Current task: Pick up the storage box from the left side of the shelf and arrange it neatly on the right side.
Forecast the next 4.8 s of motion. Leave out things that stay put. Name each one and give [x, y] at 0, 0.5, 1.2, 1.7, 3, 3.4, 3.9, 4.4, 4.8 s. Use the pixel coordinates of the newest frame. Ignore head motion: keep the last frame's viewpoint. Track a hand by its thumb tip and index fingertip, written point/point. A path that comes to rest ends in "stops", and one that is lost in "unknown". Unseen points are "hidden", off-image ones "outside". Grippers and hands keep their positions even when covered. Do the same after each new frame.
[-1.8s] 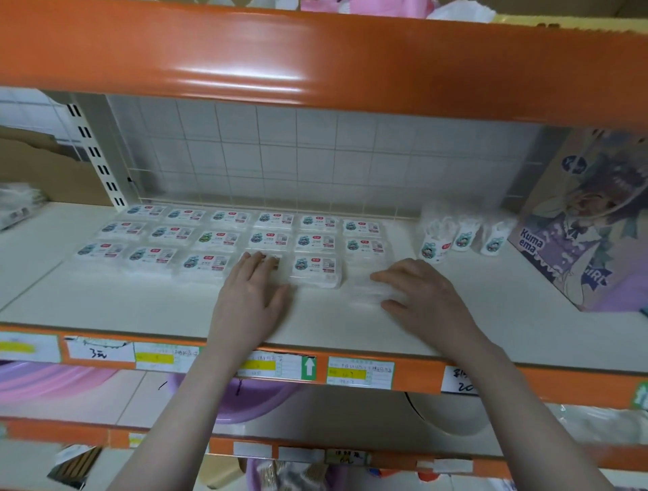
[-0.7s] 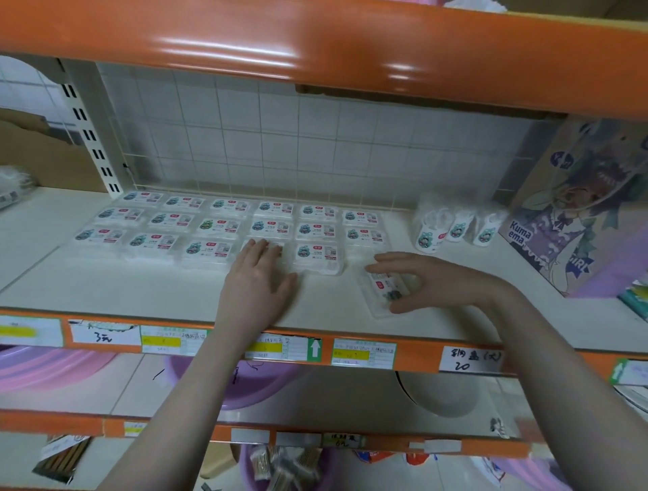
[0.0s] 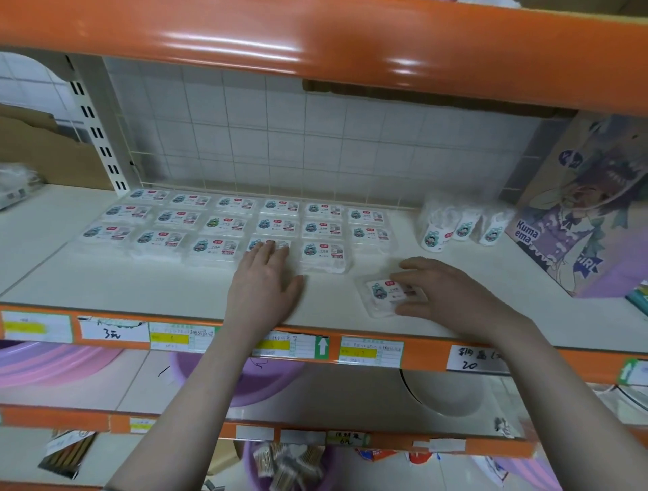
clear flat floss-pick box: [388, 295] [376, 271] [368, 259] [374, 260] stops
left hand: [300, 277]/[281, 247] [300, 280]/[279, 253] [300, 274]/[280, 257] [176, 325]/[150, 290] outside outside outside outside outside
right hand: [389, 303]/[386, 277] [377, 274]/[377, 255] [370, 262]/[364, 243] [287, 310]/[296, 278] outside outside outside outside outside

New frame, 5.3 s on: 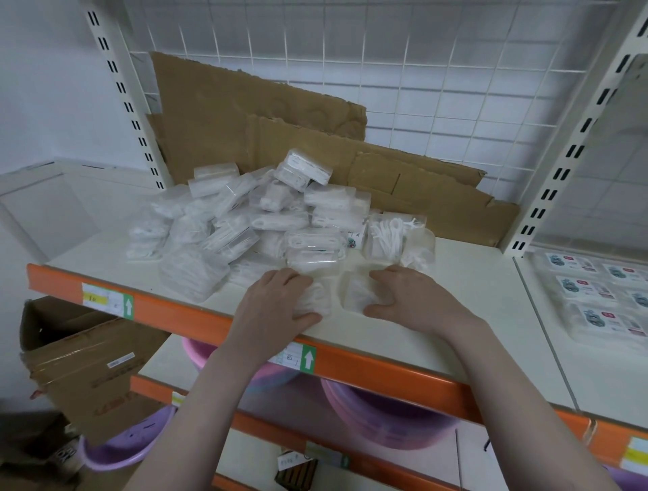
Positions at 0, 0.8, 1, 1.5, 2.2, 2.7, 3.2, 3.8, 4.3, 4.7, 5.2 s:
clear flat floss-pick box: [363, 291] [473, 342] [542, 376] outside outside outside outside outside [637, 385] [626, 365] [620, 359]
clear flat floss-pick box: [311, 297] [357, 314] [408, 334] outside outside [602, 382] [562, 372] [549, 372] [541, 367] [545, 361] [538, 349]
left hand: [324, 313]/[310, 283] [366, 337]/[364, 284] [418, 361]/[417, 302] outside outside [628, 418]/[591, 345] [588, 402]/[554, 332] [584, 408]/[536, 332] [565, 396]/[533, 326] [567, 388]/[541, 321] [560, 375]/[541, 309]
right hand: [361, 306]/[370, 278] [464, 359]/[484, 308] [534, 394]/[560, 342] outside outside outside outside outside outside/[646, 372] outside/[633, 356] [647, 375]/[629, 353]

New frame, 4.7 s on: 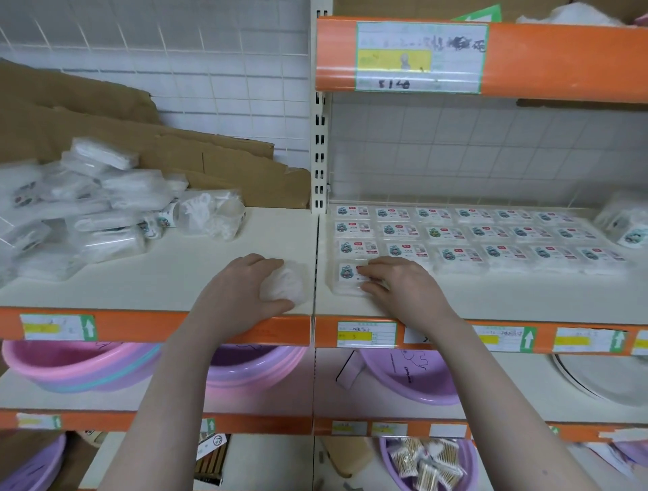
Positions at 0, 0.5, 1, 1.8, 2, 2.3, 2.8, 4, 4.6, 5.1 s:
clear flat floss-pick box: [285, 283] [283, 276] [323, 263] [412, 254] [413, 250] [407, 250] [404, 252] [404, 248] [403, 243] [401, 242]
left hand: [294, 299]/[285, 255] [291, 291]/[286, 246] [332, 277]/[329, 233] [438, 266]/[427, 227] [430, 259]/[400, 223] [367, 261]/[331, 261] [318, 277]/[300, 261] [319, 272]/[307, 266] stops
right hand: [364, 285]/[360, 269] [363, 279]/[360, 267] [419, 269]/[422, 262] [503, 262]/[497, 259] [479, 250]/[476, 243] [429, 243]/[424, 221] [409, 266]/[408, 236] [413, 259]/[403, 229] [421, 258]/[385, 230] [412, 252]/[391, 224]

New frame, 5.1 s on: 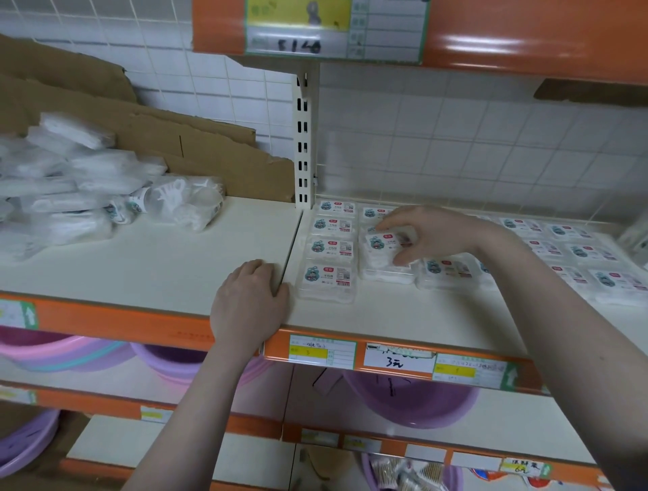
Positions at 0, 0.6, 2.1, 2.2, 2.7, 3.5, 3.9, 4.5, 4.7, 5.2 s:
clear flat floss-pick box: [386, 247] [394, 265] [388, 284] stops
clear flat floss-pick box: [64, 202] [64, 202] [64, 202] [64, 202] [64, 202] [64, 202] [64, 202] [68, 205] [76, 207] [74, 214]
clear round floss-pick canister: [200, 209] [200, 209] [200, 209] [200, 209] [200, 209] [200, 209] [199, 206] [201, 213] [198, 217] [198, 223]
left hand: [282, 277]/[272, 269] [282, 277]/[272, 270] [200, 310]/[183, 278] [178, 307]/[160, 274] [50, 259]/[51, 240] [70, 223]/[51, 192] [56, 214]/[55, 200] [73, 224]/[51, 211] [78, 229]/[55, 207] [77, 235]/[62, 206]
right hand: [391, 261]/[373, 226] [392, 281]/[383, 239] [314, 272]/[323, 259] [282, 269]/[296, 258] [176, 256]/[193, 233] [174, 224]/[193, 197] [172, 217]/[200, 198] [183, 228]/[202, 196] [182, 232]/[200, 202] [183, 236]/[202, 200]

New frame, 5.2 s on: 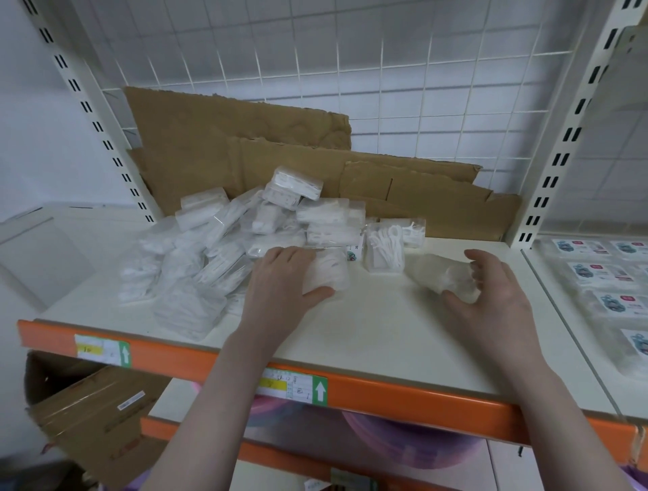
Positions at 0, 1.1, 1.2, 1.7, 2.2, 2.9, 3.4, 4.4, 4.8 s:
clear flat floss-pick box: [324, 271] [483, 324] [548, 338] outside outside outside outside outside outside
clear round floss-pick canister: [442, 275] outside outside outside outside outside outside outside outside
left hand: [329, 294]/[308, 263] [501, 355]/[485, 281] [566, 369]/[543, 290] outside outside outside outside outside outside
right hand: [445, 294]/[462, 252] outside outside outside outside outside outside outside outside

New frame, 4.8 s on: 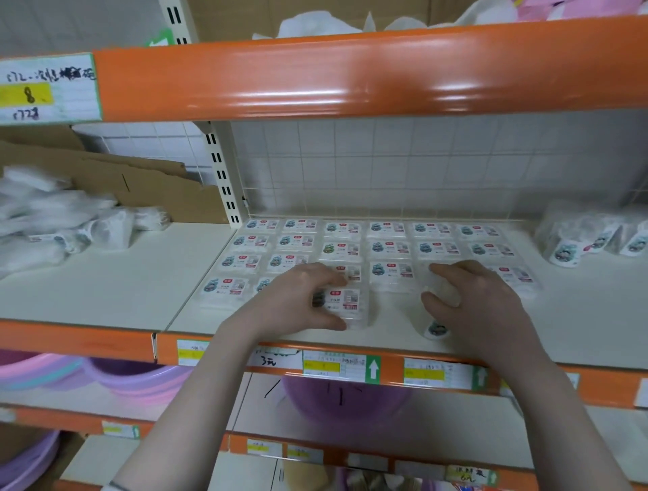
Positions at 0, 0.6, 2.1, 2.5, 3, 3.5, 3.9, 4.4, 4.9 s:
clear round floss-pick canister: [440, 309] [438, 307] outside outside [642, 253] [623, 249] stops
left hand: [347, 324]/[349, 279] [344, 315]/[346, 281] [554, 314]/[521, 295] [574, 313]/[532, 294] [581, 314]/[537, 297] [580, 308]/[543, 297] [577, 309]/[543, 299] [574, 312]/[545, 299] [561, 306]/[523, 290]
right hand: [429, 297]/[431, 269] [428, 290]/[434, 273] outside outside [636, 234]/[631, 216] [610, 232]/[612, 219] [630, 245]/[615, 219] [630, 239]/[611, 215] outside

